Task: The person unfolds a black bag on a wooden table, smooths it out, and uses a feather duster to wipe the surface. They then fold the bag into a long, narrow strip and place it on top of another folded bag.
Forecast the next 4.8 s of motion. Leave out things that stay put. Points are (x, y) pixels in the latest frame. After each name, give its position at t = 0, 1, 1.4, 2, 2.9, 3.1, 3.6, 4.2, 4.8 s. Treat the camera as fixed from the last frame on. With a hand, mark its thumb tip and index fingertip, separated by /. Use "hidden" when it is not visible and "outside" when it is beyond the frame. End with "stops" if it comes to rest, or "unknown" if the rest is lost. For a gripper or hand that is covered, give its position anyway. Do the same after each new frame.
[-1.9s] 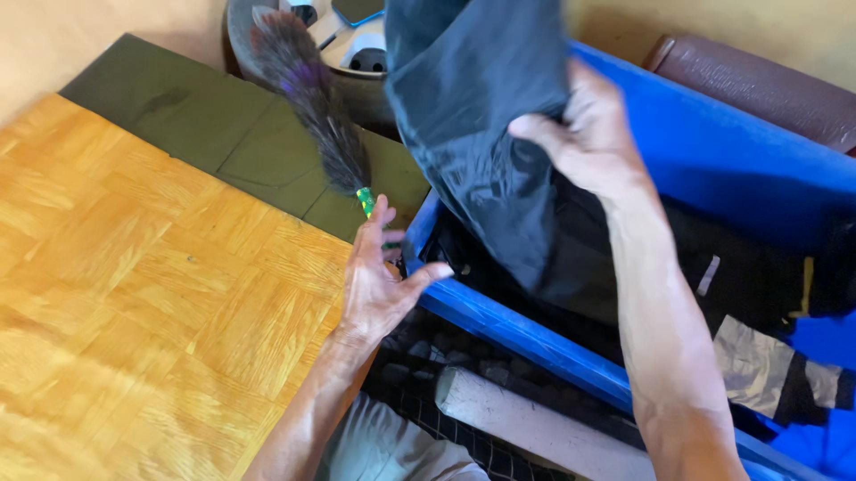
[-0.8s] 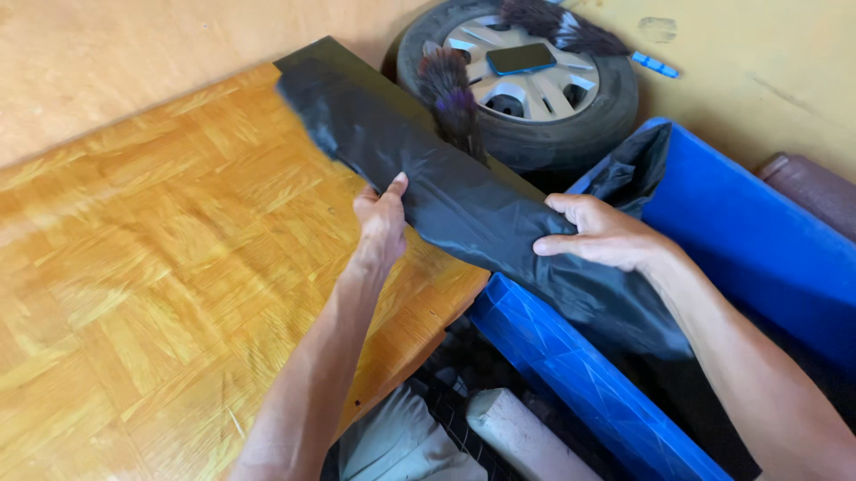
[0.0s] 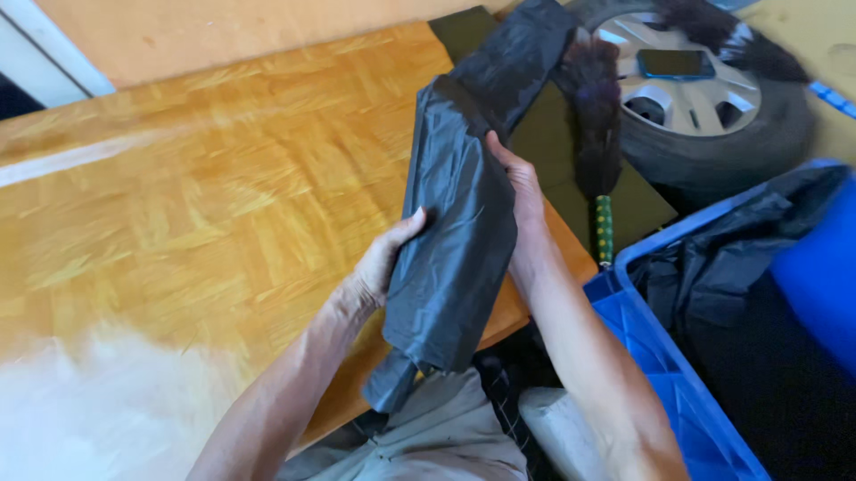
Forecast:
black bag with yellow triangle: (457, 200) (369, 255) (310, 274) (203, 307) (243, 299) (243, 299) (240, 277) (222, 275) (231, 274)
left hand: (422, 220)/(443, 225) (341, 234)/(332, 244) (223, 270)/(207, 270) (172, 309)/(167, 346) (279, 329)/(279, 328) (275, 336)/(266, 317) (266, 342)/(239, 312) (226, 386)/(204, 377) (217, 400)/(219, 377)
right hand: (464, 142)/(455, 157) (463, 280)/(440, 230) (392, 256)/(350, 222) (269, 332)/(228, 216) (341, 280)/(303, 270) (344, 213)/(318, 207) (270, 275)/(238, 209) (260, 347)/(223, 277) (256, 343)/(213, 290)

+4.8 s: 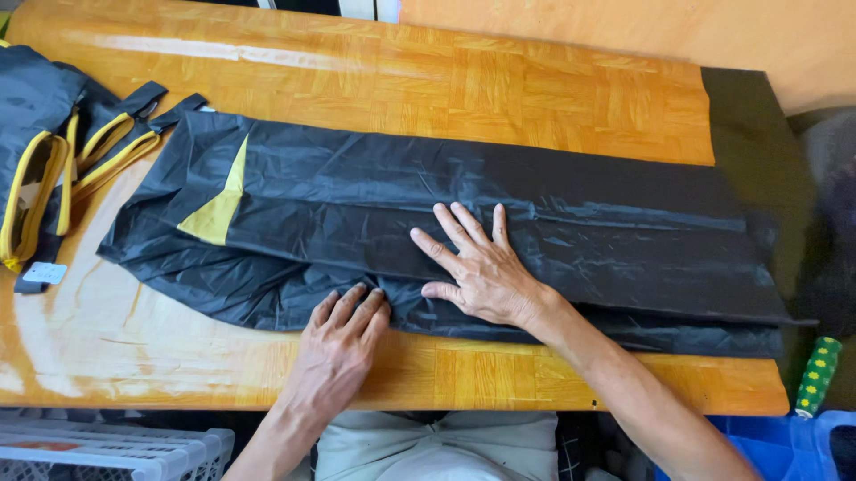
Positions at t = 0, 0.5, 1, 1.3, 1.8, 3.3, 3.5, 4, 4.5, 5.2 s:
black bag with yellow triangle: (435, 227) (433, 236) (440, 239) (446, 240) (447, 238) (418, 216) (422, 217) (423, 236) stops
feather duster with green dotted handle: (835, 274) (835, 274) (835, 274) (835, 274) (835, 274) (835, 274) outside (798, 169) (708, 257) (375, 214)
left hand: (377, 327)/(387, 309) (396, 295)/(399, 254) (390, 309)/(377, 255) (379, 301)/(338, 243) (379, 259)/(322, 190) (472, 273)/(459, 200) (471, 276)/(461, 199) (469, 287)/(456, 194) (467, 289)/(449, 193) (312, 190)/(247, 122)
right hand: (424, 295)/(412, 233) (415, 315)/(411, 231) (445, 262)/(459, 203) (441, 280)/(460, 201) (441, 279)/(455, 198) (760, 225)/(786, 210) (819, 342)/(836, 338) (747, 295)/(798, 249) (714, 378)/(716, 324) (435, 319)/(414, 265)

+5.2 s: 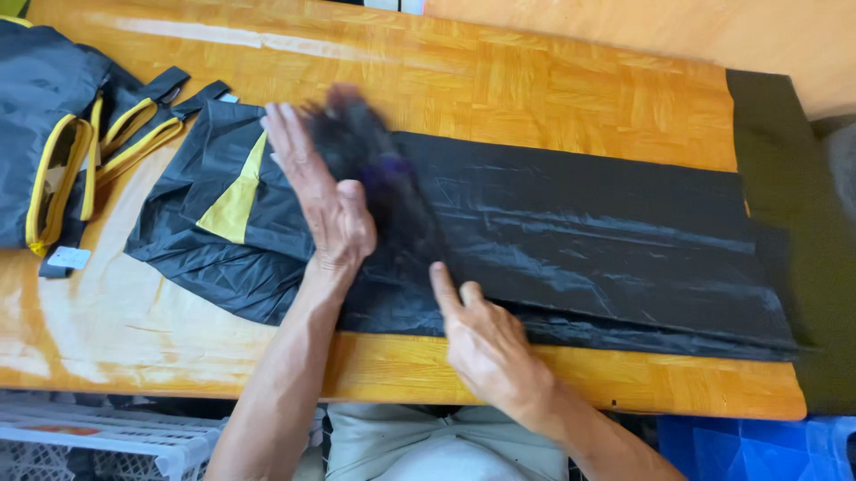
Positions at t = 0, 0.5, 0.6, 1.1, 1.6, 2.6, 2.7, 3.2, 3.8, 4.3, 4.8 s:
black bag with yellow triangle: (455, 238) (455, 238) (455, 238) (455, 238) (455, 238) (455, 238) (455, 238) (497, 174) (509, 175) (508, 176) (478, 187)
feather duster with green dotted handle: (401, 211) (513, 205) (611, 222) (515, 274) (796, 309) (620, 217) (572, 231) (556, 310) (551, 250) outside (578, 269)
left hand: (349, 186)/(283, 115) (421, 224)/(405, 164) (426, 230)/(406, 164) (433, 234)/(400, 162) (438, 242)/(427, 168) (488, 275)/(501, 208) (487, 274)/(499, 213) (471, 236)/(450, 241) (493, 189)/(504, 187) (481, 181)/(504, 184) (481, 162)/(493, 164)
right hand: (459, 318)/(438, 263) (562, 333)/(542, 275) (633, 355)/(628, 298) (555, 419)/(537, 349) (761, 436)/(795, 400) (618, 356)/(625, 290) (594, 358)/(598, 296) (651, 450)/(634, 401) (582, 330)/(564, 286) (852, 403)/outside (647, 385)/(636, 344)

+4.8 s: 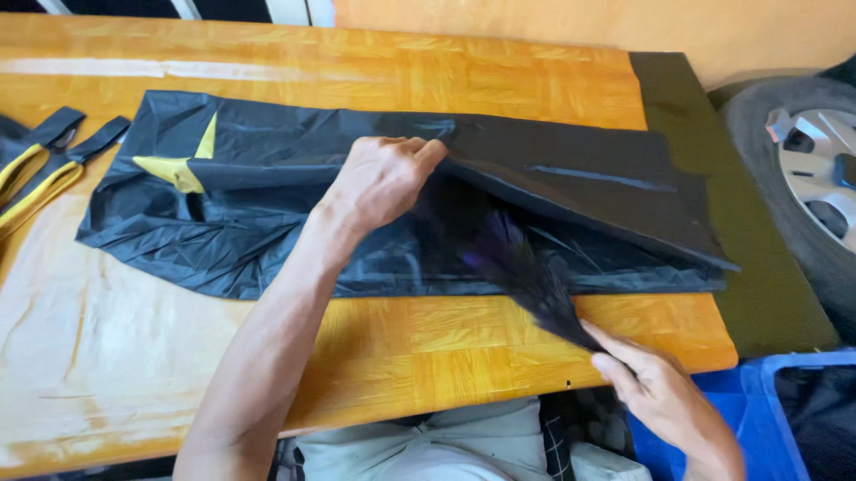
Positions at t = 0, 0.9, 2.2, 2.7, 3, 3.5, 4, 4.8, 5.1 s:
black bag with yellow triangle: (401, 194) (418, 181) (414, 193) (395, 218) (383, 224) (380, 223) (374, 236) (401, 232) (397, 229)
feather duster with green dotted handle: (515, 261) (625, 276) (778, 219) (737, 346) stops
left hand: (409, 167)/(421, 167) (410, 179)/(417, 182) (367, 284)/(384, 268) (362, 321)/(369, 308) (363, 324)/(372, 315) (366, 326)/(367, 316) (335, 298)/(323, 289) (256, 282)/(220, 280) (251, 280)/(201, 273)
right hand: (597, 361)/(584, 323) (659, 353)/(661, 322) (714, 308)/(752, 274) (588, 246)/(607, 202) (388, 302)/(361, 257) (379, 306)/(351, 254) (323, 288)/(299, 234) (324, 302)/(299, 234) (329, 322)/(298, 236)

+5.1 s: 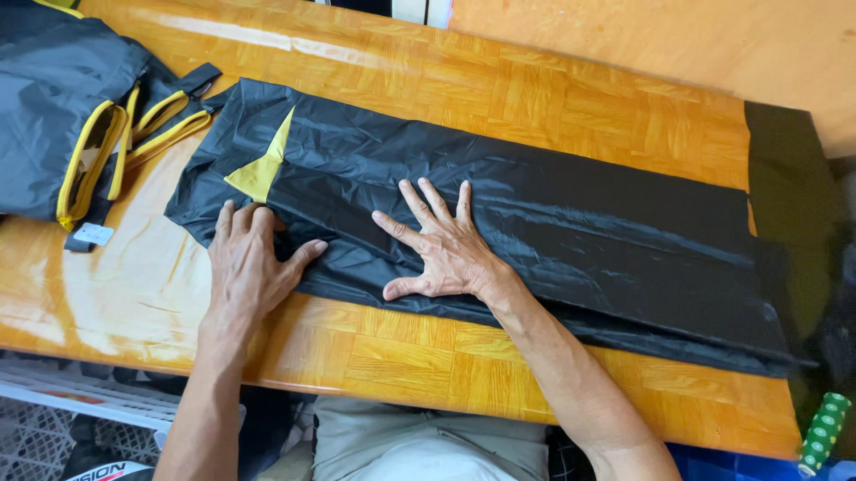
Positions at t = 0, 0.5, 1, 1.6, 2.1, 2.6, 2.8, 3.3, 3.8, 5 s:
black bag with yellow triangle: (471, 227) (465, 228) (466, 225) (471, 229) (465, 227) (463, 232) (462, 235) (461, 227) (448, 218) (458, 224)
left hand: (322, 246)/(280, 230) (279, 219)/(245, 214) (194, 195)/(159, 200) (239, 192)/(218, 175) (366, 244)/(355, 211) (374, 253)/(347, 207) (385, 256)/(339, 207) (396, 268)/(338, 204) (390, 268)/(332, 204) (395, 267)/(355, 205)
right hand: (384, 301)/(372, 215) (384, 300)/(371, 214) (383, 298)/(372, 215) (382, 297)/(371, 214) (394, 237)/(412, 169) (396, 269)/(418, 180) (397, 275)/(417, 180) (383, 296)/(398, 209) (585, 306)/(600, 233) (411, 244)/(412, 193)

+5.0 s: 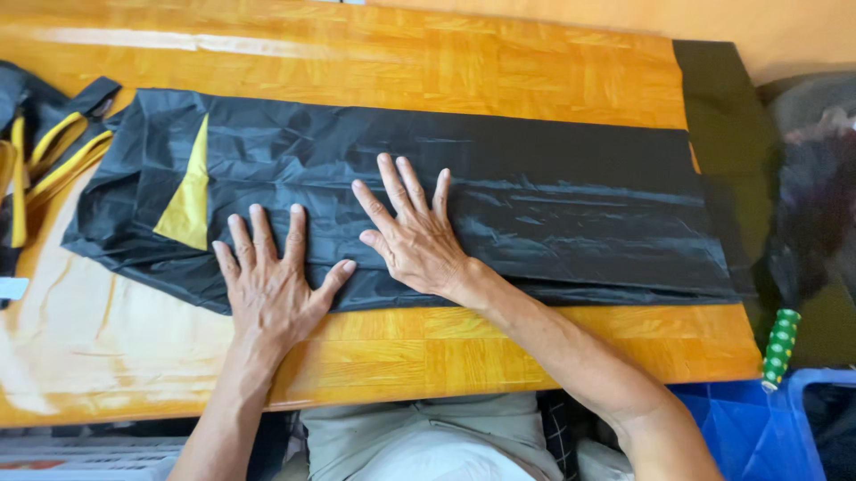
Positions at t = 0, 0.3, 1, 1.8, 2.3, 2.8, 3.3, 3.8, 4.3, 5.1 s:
left hand: (350, 265)/(297, 208) (370, 259)/(328, 200) (257, 229)/(174, 216) (165, 213)/(117, 199) (165, 211)/(133, 212) (181, 209)/(127, 216) (178, 229)/(128, 219) (128, 200)/(125, 212) (153, 206)/(105, 175) (274, 240)/(205, 204)
right hand: (364, 237)/(354, 184) (362, 245)/(355, 199) (349, 264)/(354, 196) (347, 274)/(354, 195) (347, 274)/(354, 195) (346, 274)/(353, 195) (346, 275)/(353, 195) (345, 275)/(354, 196) (345, 278)/(349, 199) (348, 294)/(350, 201)

